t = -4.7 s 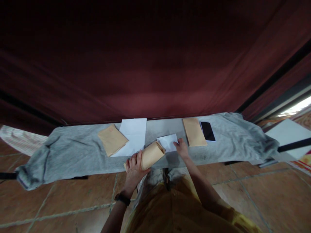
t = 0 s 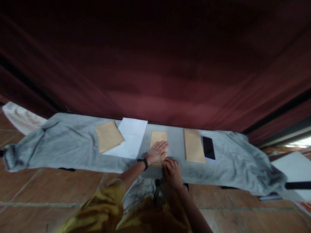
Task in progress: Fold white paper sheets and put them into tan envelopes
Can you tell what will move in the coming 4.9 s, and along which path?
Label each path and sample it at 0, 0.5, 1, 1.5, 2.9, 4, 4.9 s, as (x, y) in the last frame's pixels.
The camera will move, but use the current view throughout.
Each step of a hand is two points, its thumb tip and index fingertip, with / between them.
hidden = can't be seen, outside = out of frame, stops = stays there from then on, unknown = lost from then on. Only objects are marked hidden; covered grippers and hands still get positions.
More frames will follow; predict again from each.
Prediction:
left hand: (166, 153)/(168, 146) (156, 164)/(160, 160) (153, 163)/(158, 158) (171, 152)/(171, 145) (151, 159)/(148, 148) (155, 162)/(157, 151) (171, 142)/(171, 135)
right hand: (165, 167)/(162, 162) (166, 164)/(163, 162) (159, 173)/(159, 163) (161, 173)/(160, 164) (159, 169)/(159, 161) (162, 167)/(160, 167) (164, 171)/(164, 161)

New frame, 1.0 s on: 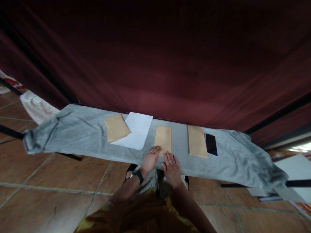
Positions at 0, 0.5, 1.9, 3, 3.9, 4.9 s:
left hand: (158, 155)/(163, 150) (175, 146)/(174, 140) (156, 151)/(152, 141) (159, 154)/(161, 144) (175, 136)/(175, 130) (171, 160)/(174, 152)
right hand: (163, 164)/(163, 154) (164, 164)/(164, 156) (164, 160)/(163, 153) (167, 158)/(164, 158) (168, 162)/(168, 153) (171, 163)/(170, 157)

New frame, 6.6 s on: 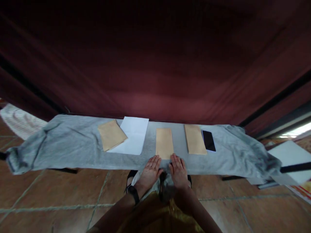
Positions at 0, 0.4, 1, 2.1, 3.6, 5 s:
tan envelope: (165, 143) (164, 143) (170, 144) (197, 139) stops
white paper sheet: (132, 135) (132, 135) (132, 135) (133, 135) (164, 148) (164, 143)
left hand: (161, 170)/(161, 160) (156, 162)/(162, 157) (164, 165)/(169, 162) (138, 155)/(138, 151) (166, 161)/(164, 152) (163, 155)/(164, 147)
right hand: (172, 165)/(171, 157) (173, 158)/(172, 154) (171, 157)/(171, 160) (199, 149)/(198, 153) (178, 156)/(178, 154) (162, 151)/(161, 144)

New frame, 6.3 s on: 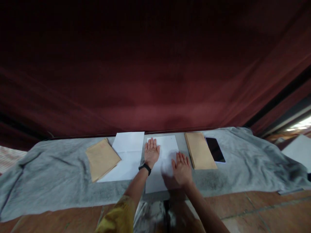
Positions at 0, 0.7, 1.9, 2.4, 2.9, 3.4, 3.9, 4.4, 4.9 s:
left hand: (158, 146)/(155, 140) (158, 147)/(155, 140) (168, 164)/(165, 155) (158, 174)/(152, 163) (158, 174)/(152, 163) (156, 180)/(152, 168) (171, 162)/(166, 152) (156, 157)/(151, 149) (156, 158)/(152, 149)
right hand: (172, 161)/(174, 153) (169, 143)/(171, 137) (172, 157)/(173, 148) (171, 157)/(173, 149) (167, 176)/(168, 165) (179, 179)/(181, 167) (179, 179)/(181, 166) (168, 160)/(169, 152) (163, 144)/(164, 138)

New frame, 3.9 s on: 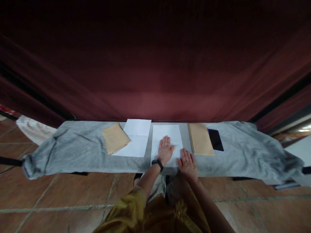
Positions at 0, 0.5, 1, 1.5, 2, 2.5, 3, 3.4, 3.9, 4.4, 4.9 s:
white paper sheet: (167, 144) (167, 144) (167, 146) (168, 145) (167, 144) (167, 144) (167, 144) (167, 144) (166, 144) (166, 139) (167, 130)
left hand: (173, 146)/(169, 138) (160, 141)/(156, 134) (160, 142)/(157, 134) (160, 142)/(157, 135) (170, 138)/(168, 132) (161, 139)/(158, 133) (167, 158)/(165, 148) (158, 153)/(156, 146) (156, 142)/(154, 143) unknown
right hand: (179, 160)/(182, 150) (171, 144)/(172, 138) (167, 131)/(169, 126) (176, 133)/(180, 128) (174, 141)/(175, 134) (174, 141)/(175, 134) (172, 146)/(174, 139) (177, 155)/(179, 147) (182, 144)/(180, 142) (182, 139)/(183, 142) (186, 135)/(186, 138)

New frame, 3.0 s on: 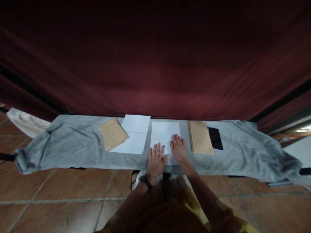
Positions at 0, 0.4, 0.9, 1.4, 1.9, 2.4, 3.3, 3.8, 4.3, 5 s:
white paper sheet: (166, 142) (166, 142) (165, 142) (165, 137) (167, 128) (166, 147) stops
left hand: (166, 156)/(164, 146) (157, 150)/(154, 144) (154, 139)/(152, 141) unknown
right hand: (171, 144)/(173, 137) (176, 153)/(178, 145) (180, 142)/(179, 140) (182, 137)/(182, 140) (186, 133)/(186, 136) (182, 154)/(183, 151) (165, 150)/(165, 143) (175, 152)/(179, 144) (176, 153)/(179, 144) (163, 145)/(163, 138)

